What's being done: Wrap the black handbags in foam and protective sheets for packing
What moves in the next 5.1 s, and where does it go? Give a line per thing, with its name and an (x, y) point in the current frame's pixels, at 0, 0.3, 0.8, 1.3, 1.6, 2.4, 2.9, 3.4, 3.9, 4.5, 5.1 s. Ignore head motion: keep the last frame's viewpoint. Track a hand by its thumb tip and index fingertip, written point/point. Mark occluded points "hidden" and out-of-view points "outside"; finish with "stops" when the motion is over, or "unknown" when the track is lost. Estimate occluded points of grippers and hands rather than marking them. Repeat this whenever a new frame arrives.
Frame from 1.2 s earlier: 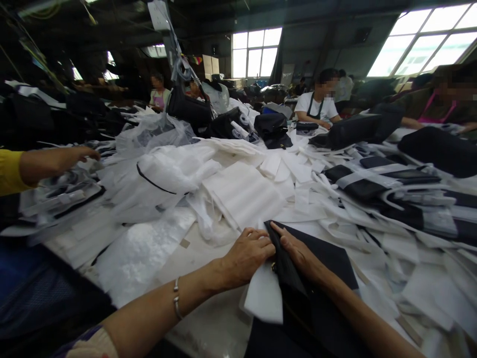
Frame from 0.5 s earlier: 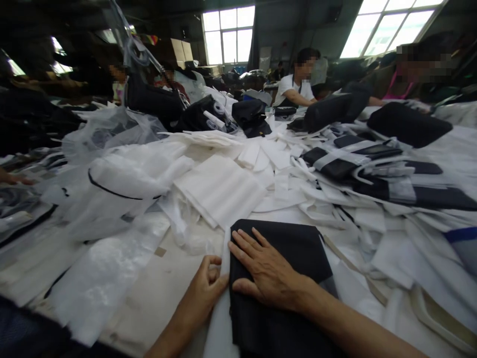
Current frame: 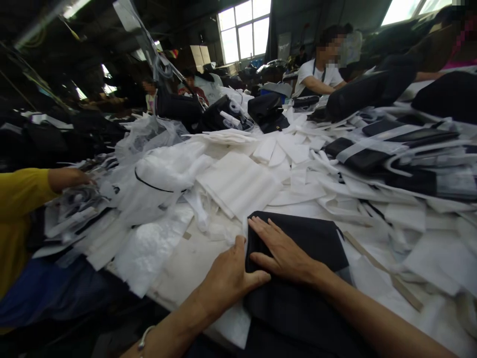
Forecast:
black handbag: (297, 278) (303, 284) (304, 286) (305, 291) (306, 290) (299, 285) (291, 274) (294, 272) (296, 273) (295, 273) (298, 284)
white foam strip: (236, 313) (243, 291) (242, 296) (245, 280) (246, 273) (240, 294) stops
translucent wrapping strip: (220, 231) (220, 231) (220, 231) (220, 231) (220, 231) (220, 231) (223, 239) (225, 242) (235, 237) (232, 236) (280, 241)
left hand: (263, 273)/(249, 245) (259, 253)/(258, 236) (258, 242)/(253, 230) unknown
right hand: (254, 255)/(248, 222) (268, 227)/(258, 212) (260, 238)/(251, 222) (268, 225)/(263, 209) (260, 236)/(255, 221) (252, 273)/(241, 250) (254, 269)/(240, 247) (255, 270)/(241, 247) (255, 271)/(242, 247) (254, 272)/(242, 250) (258, 259)/(256, 235)

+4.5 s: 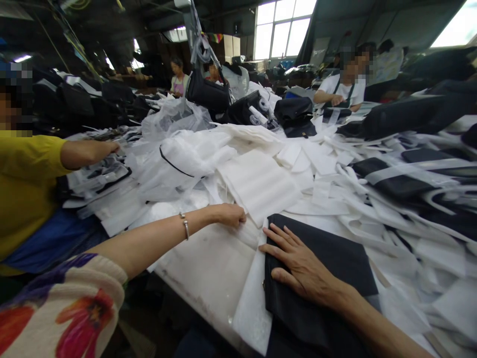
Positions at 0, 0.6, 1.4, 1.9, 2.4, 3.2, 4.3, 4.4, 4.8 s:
black handbag: (317, 286) (318, 298) (317, 302) (320, 301) (320, 305) (314, 300) (314, 298) (318, 300) (322, 300)
white foam strip: hidden hidden (463, 329) (463, 329) (463, 329) (463, 329) (463, 329) (463, 329) outside
translucent wrapping strip: (252, 233) (310, 251) (313, 252) (323, 266) (283, 245) (301, 257) (313, 251) (321, 249) (336, 256)
left hand: (233, 227)/(238, 230) (312, 245)/(310, 250) (310, 252)/(309, 242) (334, 270)/(321, 265) (328, 275)/(352, 273) (324, 270)/(352, 272) (331, 265)/(327, 259) (338, 263)/(327, 259) (345, 268)/(333, 262)
right hand: (270, 275)/(259, 249) (278, 262)/(275, 238) (328, 213)/(316, 209) (331, 213)/(321, 212) (427, 225)/(409, 219) (475, 329)/(422, 275) (316, 254)/(303, 221) (337, 265)/(329, 227) outside

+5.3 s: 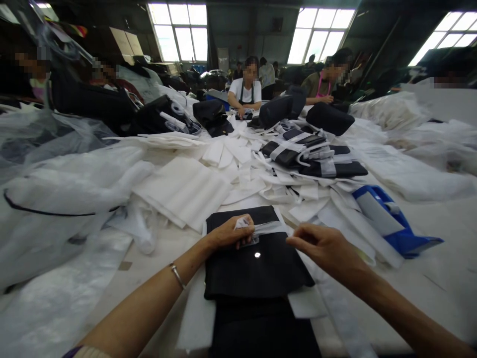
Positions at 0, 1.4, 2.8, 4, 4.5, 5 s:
translucent wrapping strip: (252, 229) (248, 225) (241, 233) (236, 235) (238, 241) (240, 239)
left hand: (258, 228)/(251, 231) (243, 214)/(242, 224) (236, 209)/(242, 219) (240, 228)/(235, 230) (232, 236)/(226, 238) (234, 227)/(228, 228)
right hand: (288, 239)/(297, 246) (255, 219)/(260, 223) (244, 230)/(253, 238) (246, 233)/(249, 236) (253, 230)/(257, 237) (255, 232)/(257, 237)

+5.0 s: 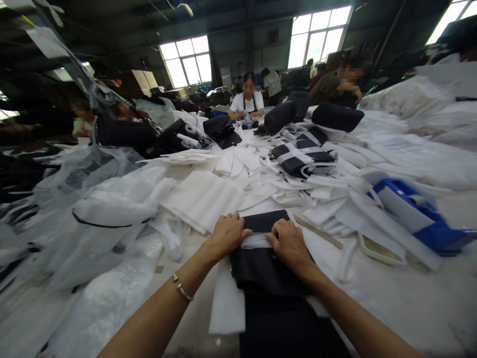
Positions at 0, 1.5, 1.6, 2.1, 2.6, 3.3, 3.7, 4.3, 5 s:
black handbag: (267, 271) (278, 272) (278, 273) (276, 271) (277, 270) (274, 269) (275, 268) (274, 269) (275, 276)
left hand: (250, 230)/(245, 231) (273, 271)/(267, 243) (272, 270)/(266, 242) (272, 270)/(268, 242) (275, 270)/(268, 240) (242, 225)/(245, 227) (249, 232)/(243, 233) (257, 237)/(257, 231) (266, 260)/(264, 244)
right hand: (270, 234)/(273, 238) (291, 215)/(295, 222) (292, 214)/(297, 224) (283, 209)/(281, 213) (275, 214)/(276, 213) (266, 230)/(268, 233) (267, 227)/(271, 232) (270, 229)/(272, 233) (273, 249)/(262, 247)

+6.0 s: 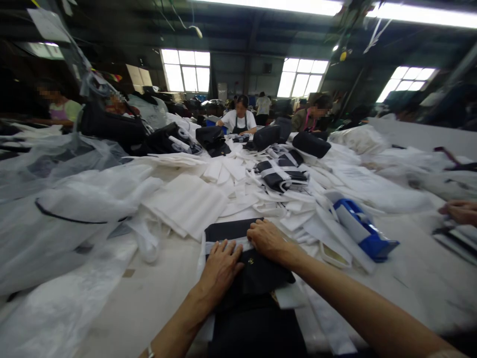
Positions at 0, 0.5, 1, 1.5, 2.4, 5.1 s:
black handbag: (250, 273) (249, 267) (249, 270) (250, 273) (254, 274) (242, 280)
translucent wrapping strip: (240, 244) (244, 240) (249, 240) (243, 243) (228, 245) (238, 286)
piece of clear tape: hidden hidden (394, 228) (338, 233) (246, 240) hidden
left hand: (240, 263)/(243, 246) (236, 259)/(243, 245) (236, 258)/(243, 245) (241, 263)/(247, 248) (245, 265)/(246, 248) outside
right hand: (250, 239)/(248, 243) (390, 223)/(389, 230) (390, 225)/(395, 230) unknown

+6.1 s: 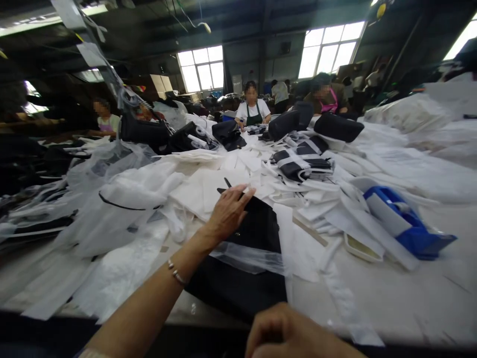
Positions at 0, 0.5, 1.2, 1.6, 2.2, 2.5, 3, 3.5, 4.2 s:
black handbag: (242, 257) (245, 257) (243, 256) (239, 258) (231, 250) (237, 253) (237, 250) (244, 258) (248, 261)
white foam strip: (285, 249) (285, 253) (284, 265) (284, 274) (273, 264) (275, 255) (274, 256) (280, 267) (289, 277)
left hand: (242, 209)/(250, 194) (223, 232)/(224, 215) (294, 248)/(277, 241) (293, 241)/(277, 237) (271, 211)/(261, 228) (260, 211)/(264, 230) (258, 211)/(259, 230) (286, 218)/(281, 225) (289, 220)/(279, 222)
right hand: (264, 315)/(263, 321) (280, 234)/(280, 241) (278, 286)/(283, 299) (278, 303)/(287, 313) (267, 250)/(265, 253) (269, 242)/(273, 235) (270, 245)/(268, 250) (269, 247)/(265, 245) (272, 256)/(269, 250)

